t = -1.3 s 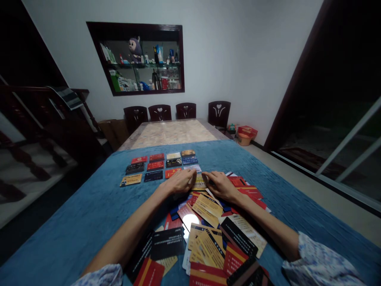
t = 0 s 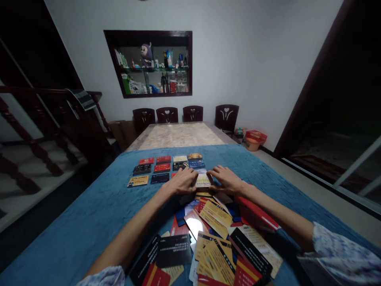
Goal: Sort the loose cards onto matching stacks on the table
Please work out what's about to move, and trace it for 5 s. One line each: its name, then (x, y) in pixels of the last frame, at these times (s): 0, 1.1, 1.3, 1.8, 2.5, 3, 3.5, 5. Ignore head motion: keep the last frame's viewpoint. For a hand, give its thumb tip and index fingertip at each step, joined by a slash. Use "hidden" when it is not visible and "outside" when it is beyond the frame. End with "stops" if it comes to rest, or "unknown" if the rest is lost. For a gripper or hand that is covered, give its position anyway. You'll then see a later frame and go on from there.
cream card: (203, 180) (180, 154) (179, 154) (179, 155) (179, 156) stops
left hand: (195, 187)/(196, 182) (175, 160)/(175, 159) (173, 160)/(174, 159) (173, 161)/(175, 162) (174, 162)/(175, 163) (176, 159)/(178, 156) (179, 165)/(182, 168) (192, 195)/(196, 193)
right hand: (210, 188)/(207, 177) (188, 158)/(186, 156) (186, 158)/(185, 156) (184, 158)/(185, 159) (185, 160)/(185, 159) (188, 158)/(185, 155) (191, 157)/(189, 160) (206, 195)/(204, 191)

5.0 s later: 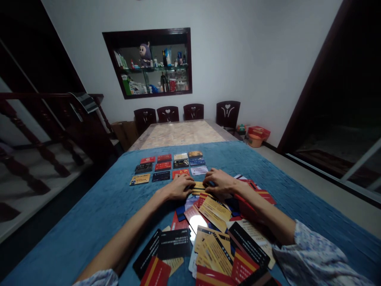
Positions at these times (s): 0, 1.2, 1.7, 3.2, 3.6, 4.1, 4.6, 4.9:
gold card with black stripe: (199, 187) (196, 179) (196, 179) (197, 175) (197, 171) (196, 162) (197, 152) (196, 151)
left hand: (192, 192)/(197, 189) (186, 178)/(190, 179) (186, 179)/(192, 177) (190, 181)/(193, 170) (190, 178)/(194, 167) (190, 169)/(192, 163) (191, 158)/(192, 155) (191, 155)/(192, 153)
right hand: (206, 191)/(204, 188) (203, 176)/(201, 178) (206, 178)/(201, 174) (206, 180)/(201, 170) (205, 177)/(202, 168) (205, 168)/(204, 163) (205, 158)/(203, 155) (203, 156)/(201, 153)

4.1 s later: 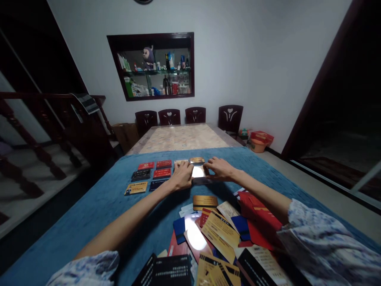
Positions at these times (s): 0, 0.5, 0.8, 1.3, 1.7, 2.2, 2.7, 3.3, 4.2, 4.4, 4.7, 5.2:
gold card with black stripe: (198, 171) (199, 160) stops
left hand: (192, 178)/(194, 171) (193, 166)/(194, 161) (192, 162)/(193, 160) (191, 164)/(193, 163) (191, 164)/(193, 162) (190, 164)/(193, 159) (191, 166)/(195, 160) (207, 176)/(212, 169) (252, 222)/(269, 222) (259, 226)/(272, 227) (252, 223)/(257, 220) (252, 222)/(251, 215)
right hand: (208, 177)/(207, 172) (207, 165)/(205, 163) (205, 163)/(204, 160) (204, 163)/(201, 161) (204, 165)/(200, 162) (204, 162)/(199, 158) (214, 161)/(206, 156) (231, 170)/(224, 170) (264, 201)/(259, 202) (268, 205)/(264, 205) (270, 217)/(269, 214) (267, 225)/(260, 212)

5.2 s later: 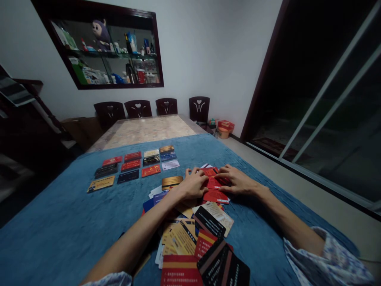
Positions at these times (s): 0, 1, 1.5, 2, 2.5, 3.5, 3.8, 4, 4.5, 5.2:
red card: (212, 174) (211, 172) (209, 175) (208, 175) (208, 174) (200, 178) (193, 180) (186, 181) (162, 180) (125, 173)
left hand: (207, 190)/(208, 185) (204, 179)/(203, 184) (198, 177)/(207, 171) (196, 179)/(204, 171) (196, 177)/(203, 170) (193, 185)/(193, 179) (184, 189)/(186, 180) (176, 189)/(179, 180) (153, 189)/(158, 179) (121, 184)/(127, 176)
right hand: (217, 189)/(214, 182) (219, 178)/(216, 181) (221, 176)/(212, 169) (218, 177)/(209, 168) (214, 178)/(208, 166) (207, 184)/(202, 173) (201, 185)/(197, 175) (193, 185)/(191, 177) (171, 184)/(170, 176) (142, 178)/(142, 172)

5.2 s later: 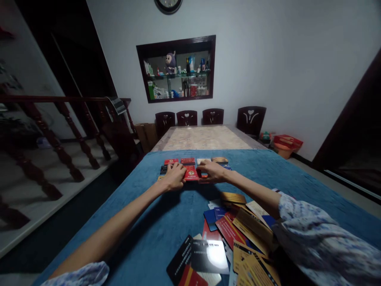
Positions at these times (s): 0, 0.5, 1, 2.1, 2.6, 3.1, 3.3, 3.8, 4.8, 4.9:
red card: (191, 173) (176, 164) (171, 159) (171, 160) (171, 161) (175, 160) stops
left hand: (182, 182)/(186, 175) (169, 170)/(173, 166) (167, 164)/(168, 163) (167, 166)/(169, 166) (166, 164)/(170, 162) (167, 159)/(170, 158) (173, 159)/(174, 161) (190, 169)/(193, 172) (223, 199)/(232, 203) (222, 199)/(230, 202)
right hand: (199, 181)/(199, 175) (183, 171)/(184, 165) (178, 164)/(178, 160) (178, 164)/(178, 162) unknown

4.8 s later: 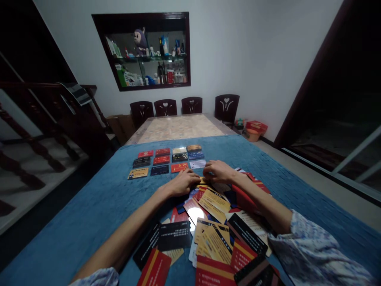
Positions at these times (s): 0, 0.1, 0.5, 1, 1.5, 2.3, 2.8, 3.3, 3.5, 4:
gold card with black stripe: (202, 182) (202, 182) (199, 181) (197, 181) (195, 174) (195, 172) (194, 171) (194, 172) (194, 170) (196, 156)
left hand: (193, 185)/(202, 187) (193, 185)/(200, 186) (191, 185)/(194, 187) (187, 183)/(192, 186) (187, 173)/(192, 175) (185, 177)/(193, 168) (187, 177)/(192, 165) (189, 178)/(192, 167) (189, 177)/(192, 167) (189, 162)/(192, 156)
right hand: (207, 177)/(206, 178) (206, 178)/(204, 179) (204, 185)/(202, 181) (203, 185)/(201, 180) (202, 174)/(200, 176) (205, 174)/(196, 166) (203, 176)/(196, 164) (202, 177)/(197, 166) (203, 176)/(199, 166) (204, 160)/(203, 157)

